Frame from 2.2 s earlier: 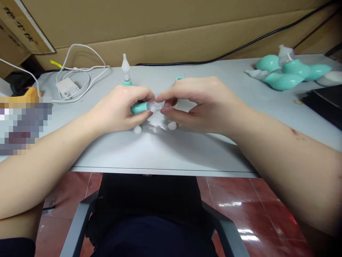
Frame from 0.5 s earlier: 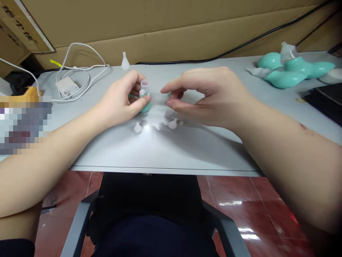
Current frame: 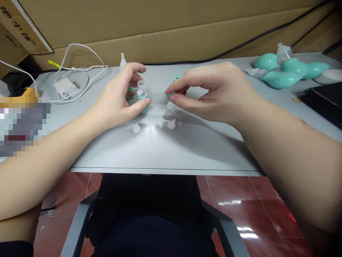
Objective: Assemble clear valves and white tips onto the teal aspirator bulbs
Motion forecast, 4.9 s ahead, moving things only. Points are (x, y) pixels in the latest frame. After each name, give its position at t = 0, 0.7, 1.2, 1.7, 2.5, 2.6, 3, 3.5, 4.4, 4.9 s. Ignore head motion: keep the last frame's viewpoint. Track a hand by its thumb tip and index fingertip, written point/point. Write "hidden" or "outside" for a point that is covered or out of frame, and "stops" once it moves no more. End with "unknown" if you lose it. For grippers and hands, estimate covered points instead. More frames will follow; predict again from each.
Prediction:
white aspirator tip: (136, 128) (136, 128) (136, 128) (136, 128) (138, 129) (141, 123) (164, 79) (154, 86) (158, 91) hidden
left hand: (148, 103)/(146, 74) (147, 95)/(142, 53) (142, 118)/(131, 121) (134, 106)/(133, 113) (139, 102)/(140, 97) (142, 104)/(145, 92) (144, 101)/(142, 102) (147, 102)/(142, 106) (149, 103)/(140, 109) (150, 105)/(144, 112)
right hand: (168, 96)/(166, 100) (174, 93)/(172, 98) (175, 115)/(172, 114) (171, 116)/(169, 117) (141, 122)/(148, 130) unknown

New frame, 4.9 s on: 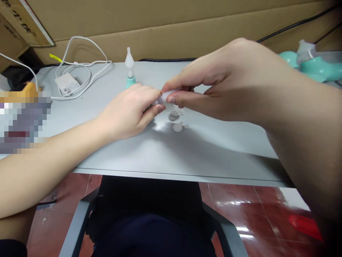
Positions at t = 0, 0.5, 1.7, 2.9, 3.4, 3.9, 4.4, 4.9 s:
teal bulb with clear valve collar: (151, 106) (151, 107) (147, 89) (151, 89) stops
white aspirator tip: (178, 127) (178, 127) (178, 127) (178, 127) (175, 126) (172, 126) (174, 114) (174, 108)
tiny clear valve insert: (186, 126) (186, 126) (186, 126) (186, 126) (185, 122) (184, 117) (182, 111) (181, 107)
left hand: (155, 105)/(148, 112) (159, 106)/(153, 115) (147, 86)/(153, 76) (159, 100)/(155, 31) (165, 128)/(185, 126) (163, 123)/(172, 127) (165, 118)/(172, 116) (166, 112)/(170, 108)

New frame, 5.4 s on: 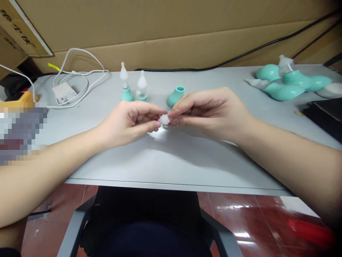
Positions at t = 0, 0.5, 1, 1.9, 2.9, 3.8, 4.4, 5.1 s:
left hand: (158, 126)/(169, 119) (153, 122)/(176, 122) (154, 122)/(174, 119) (156, 120)/(174, 118) (160, 127)/(169, 129) (156, 119)/(170, 119) (159, 122)/(173, 125) (160, 125)/(172, 126)
right hand: (166, 126)/(170, 121) (164, 130)/(174, 123) (164, 126)/(172, 120) (162, 129)/(173, 119) (163, 134)/(174, 122) (165, 118)/(172, 121) (163, 126)/(174, 121) (164, 134)/(175, 127)

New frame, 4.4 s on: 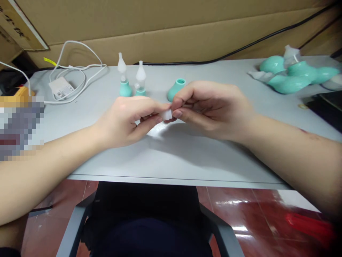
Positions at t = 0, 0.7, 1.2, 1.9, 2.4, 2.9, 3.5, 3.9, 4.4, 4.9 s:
white aspirator tip: (167, 114) (167, 118) (166, 121) (165, 123) (164, 126) (164, 128) (164, 127) (164, 128) (161, 130) (162, 129)
left hand: (158, 116)/(173, 119) (160, 119)/(172, 120) (159, 123)/(172, 122) (158, 122)/(170, 128) (156, 125)/(167, 130) (155, 128)/(166, 133) (156, 126)/(166, 130) (155, 126)/(166, 131) (154, 127)/(160, 133) (153, 127)/(160, 133)
right hand: (163, 119)/(174, 114) (164, 128)/(176, 121) (167, 127)/(174, 121) (167, 129)/(175, 124) (167, 128)/(174, 129) (167, 131)/(173, 134) (168, 128)/(172, 131) (168, 129)/(173, 133) (166, 130)/(169, 134) (168, 130)/(169, 135)

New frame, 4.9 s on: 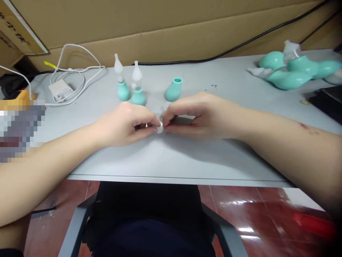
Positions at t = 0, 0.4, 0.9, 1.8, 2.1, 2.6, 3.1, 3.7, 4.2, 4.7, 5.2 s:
white aspirator tip: (159, 128) (161, 125) (160, 128) (154, 118) (155, 121) (159, 113) (159, 109) (160, 111) (161, 112) (161, 117) (162, 121)
left hand: (150, 126)/(158, 132) (154, 124)/(158, 127) (154, 130)/(156, 132) (151, 120)/(148, 120) (152, 125)/(148, 123) (158, 124)/(151, 114) (159, 119)/(159, 107) (165, 119)/(158, 109) (167, 121)/(159, 110) (161, 128)/(158, 117) (165, 130)/(160, 120)
right hand: (166, 129)/(167, 134) (162, 129)/(162, 128) (164, 125)/(160, 131) (168, 127)/(162, 131) (165, 126)/(163, 135) (160, 117)/(165, 111) (157, 114)/(164, 106) (158, 122)/(171, 114) (159, 124)/(169, 119) (162, 121)/(161, 117) (162, 127)/(167, 125)

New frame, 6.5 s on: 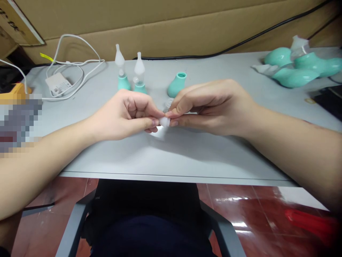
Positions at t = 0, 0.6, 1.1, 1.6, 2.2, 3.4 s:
white aspirator tip: (165, 121) (162, 122) (157, 124) (154, 129) stops
left hand: (157, 126)/(161, 122) (156, 124)/(160, 123) (148, 122)/(154, 128) (146, 125)/(153, 132) (149, 127)/(159, 133) (144, 117)/(158, 117)
right hand: (163, 128)/(172, 125) (162, 122)/(171, 127) (171, 112)/(172, 119) (173, 111)/(172, 118) (174, 110)/(169, 112) (185, 86)/(175, 92)

